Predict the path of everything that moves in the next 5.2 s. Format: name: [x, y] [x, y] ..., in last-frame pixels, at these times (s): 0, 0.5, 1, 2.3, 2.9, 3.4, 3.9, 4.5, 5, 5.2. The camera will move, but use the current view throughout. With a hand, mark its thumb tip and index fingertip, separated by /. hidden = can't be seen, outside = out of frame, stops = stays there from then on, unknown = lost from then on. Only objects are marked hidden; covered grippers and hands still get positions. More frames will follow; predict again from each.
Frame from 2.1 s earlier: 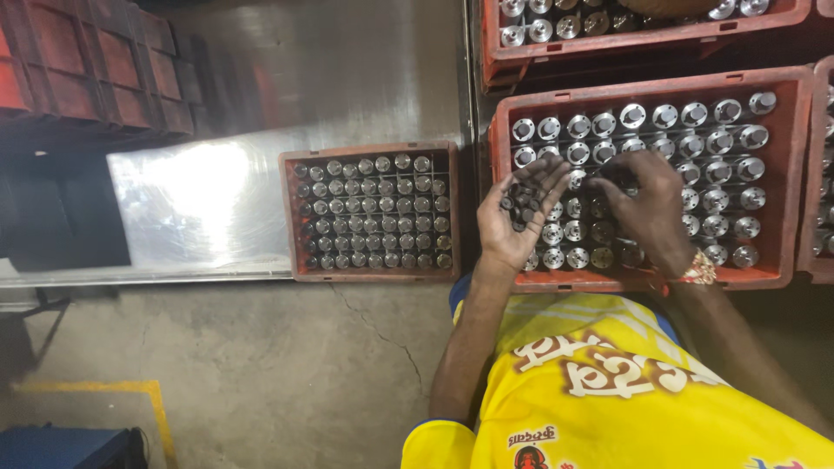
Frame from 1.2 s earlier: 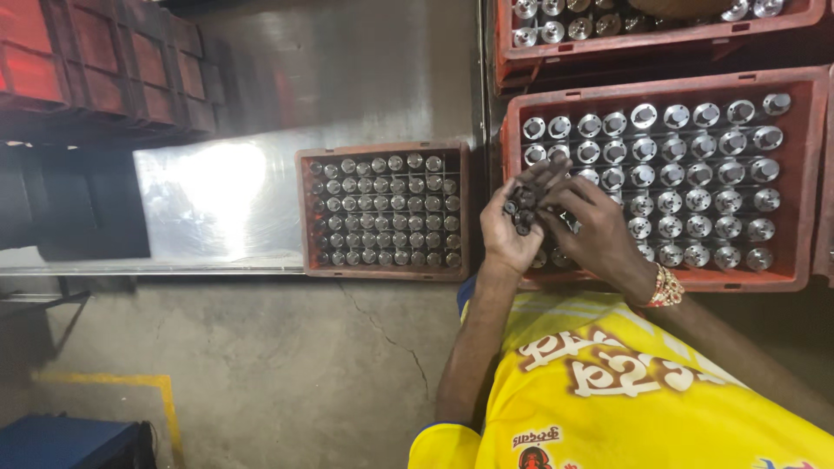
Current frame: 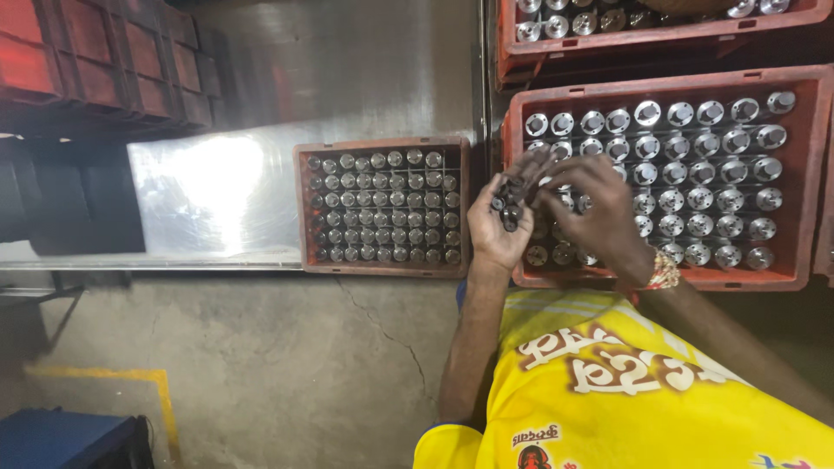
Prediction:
handful of small black caps: [508, 203] [489, 202] [501, 210] hidden hidden [520, 253] [493, 223] [483, 221] [495, 214] [494, 217]
left hand: [495, 173]/[526, 151] [474, 177]/[502, 155] [485, 175]/[491, 176] unknown
right hand: [544, 197]/[550, 185] [553, 218]/[544, 189] [522, 194]/[515, 179] [549, 236]/[543, 217] [546, 221]/[548, 214] [540, 285]/[540, 271] [557, 234]/[557, 218] [569, 235]/[570, 220] [515, 236]/[506, 222] [512, 239]/[507, 223]

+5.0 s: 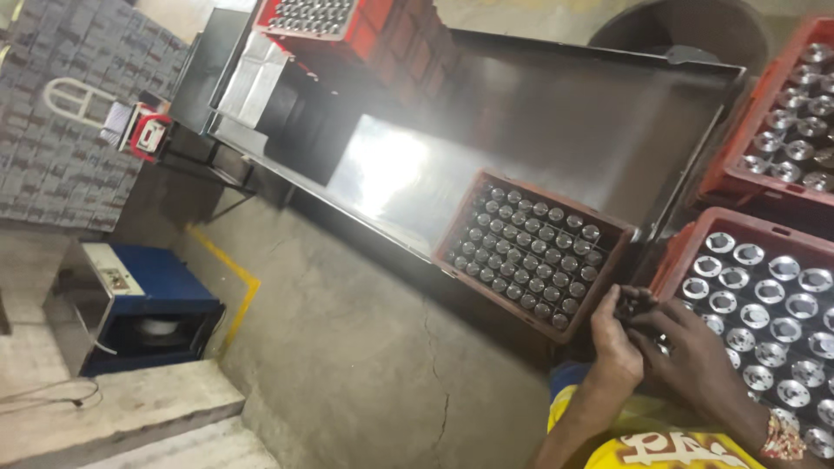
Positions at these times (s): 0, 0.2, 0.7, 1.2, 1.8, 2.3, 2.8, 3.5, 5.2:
handful of small black caps: [633, 307] [631, 310] [629, 307] [631, 303] [637, 309] [644, 309] [649, 313] [662, 322] [686, 324]
left hand: [611, 271]/[632, 277] [611, 275]/[632, 282] [615, 279]/[630, 289] [622, 277]/[630, 286] [621, 287]/[651, 285] [629, 284]/[650, 291] [641, 286]/[653, 293] [648, 296]/[680, 297] [679, 295]/[701, 299]
right hand: [641, 341]/[639, 323] [634, 342]/[637, 326] [655, 361]/[661, 346] [721, 370]/[728, 356] [642, 339]/[647, 323] [641, 362]/[643, 342] [758, 374]/[779, 365] [699, 354]/[713, 337] [778, 433]/[794, 395]

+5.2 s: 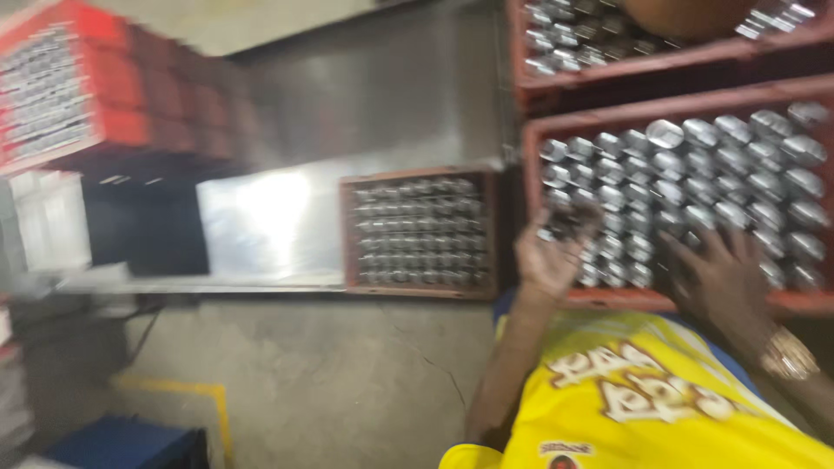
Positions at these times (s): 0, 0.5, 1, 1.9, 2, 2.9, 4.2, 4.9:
handful of small black caps: [564, 224] [553, 223] [564, 222] [535, 220] [533, 217] [563, 234] [573, 243] [575, 244]
left hand: [546, 203]/[564, 197] [537, 199]/[554, 201] [546, 198]/[564, 192] [524, 190]/[541, 180] [521, 184]/[539, 177] [541, 212]/[563, 206] [565, 210]/[596, 202] [571, 218]/[602, 213]

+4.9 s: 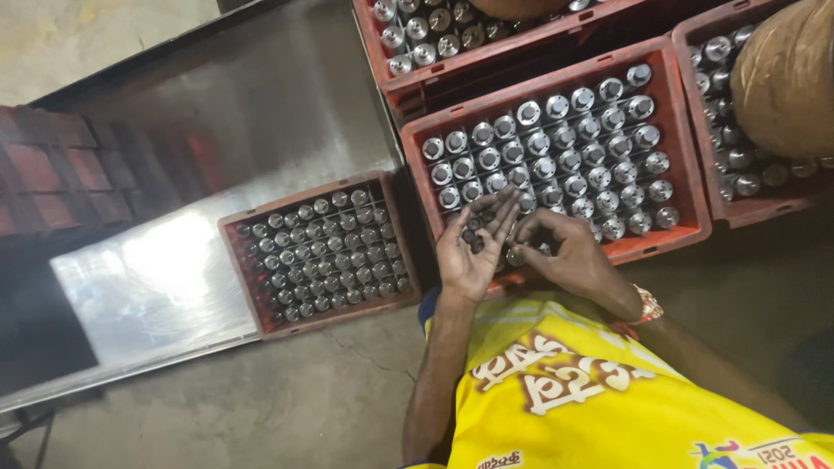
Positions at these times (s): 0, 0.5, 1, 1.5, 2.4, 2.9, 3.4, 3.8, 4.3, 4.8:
left hand: [466, 208]/[492, 197] [465, 208]/[487, 202] [461, 209]/[483, 203] [458, 212]/[478, 209] [470, 215]/[494, 200] [468, 214]/[495, 203] [471, 204]/[509, 194] [475, 200]/[510, 193] [479, 207]/[507, 206] [473, 209]/[497, 209]
right hand: [519, 250]/[523, 239] [611, 183]/[614, 177] [604, 175]/[614, 159] [609, 178]/[609, 164] [504, 232]/[504, 212] [629, 176]/[646, 173] [585, 195]/[588, 183] [515, 233]/[513, 218] [650, 174]/[665, 160] [664, 190]/[659, 169]

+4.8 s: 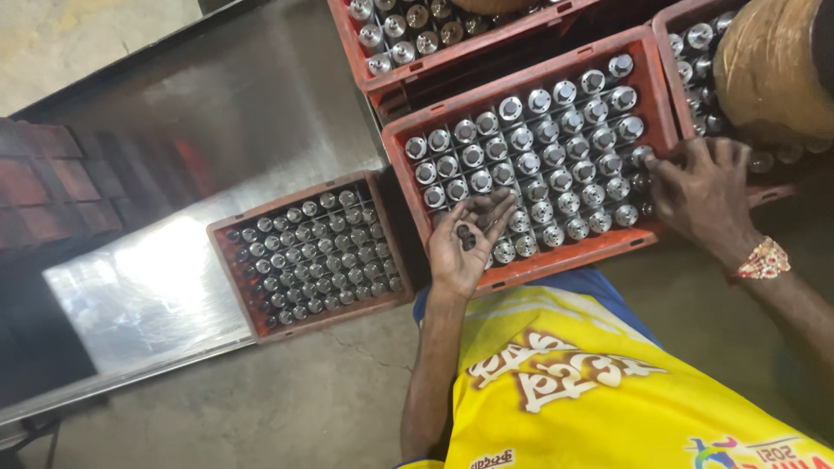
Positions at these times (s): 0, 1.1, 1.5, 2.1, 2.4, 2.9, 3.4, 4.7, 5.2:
handful of small black caps: [467, 237] [479, 238] [473, 237] [481, 231] [476, 219] [480, 234] [478, 233] hidden hidden
left hand: [459, 206]/[483, 205] [471, 202]/[507, 193] [467, 202]/[497, 198] [468, 196]/[500, 191] [468, 201]/[493, 200] [469, 206]/[483, 211] [466, 202]/[489, 201] [471, 203]/[498, 203] [474, 204]/[515, 195]
right hand: [649, 180]/[643, 159] [597, 200]/[609, 182] [653, 206]/[652, 188] [537, 238]/[536, 222] [493, 248]/[484, 235] [637, 185]/[640, 182] [599, 201]/[608, 192] [588, 182]/[597, 176] [564, 206]/[565, 193]

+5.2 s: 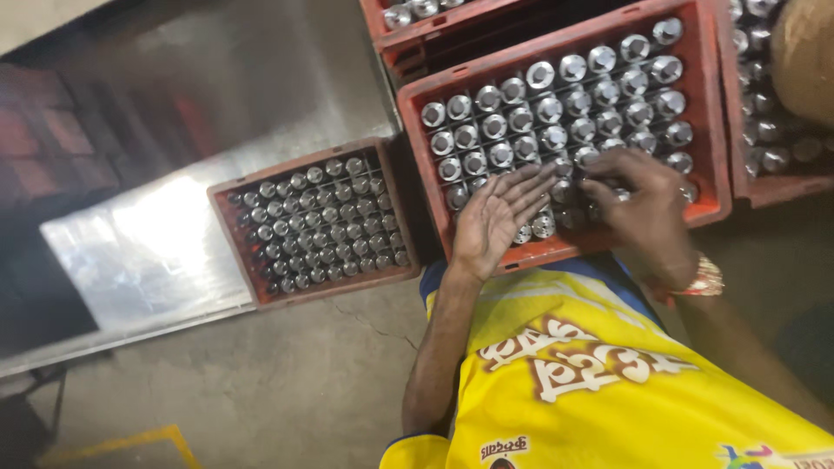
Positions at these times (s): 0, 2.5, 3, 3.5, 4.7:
handful of small black caps: hidden hidden [455, 211] hidden [475, 192]
left hand: [491, 177]/[535, 170] [465, 178]/[472, 164] [451, 164]/[478, 151] [464, 170]/[487, 169] [454, 176]/[478, 165]
right hand: [588, 185]/[591, 171] outside [465, 182]/[459, 191] [454, 190]/[453, 199] [488, 229]/[491, 210]

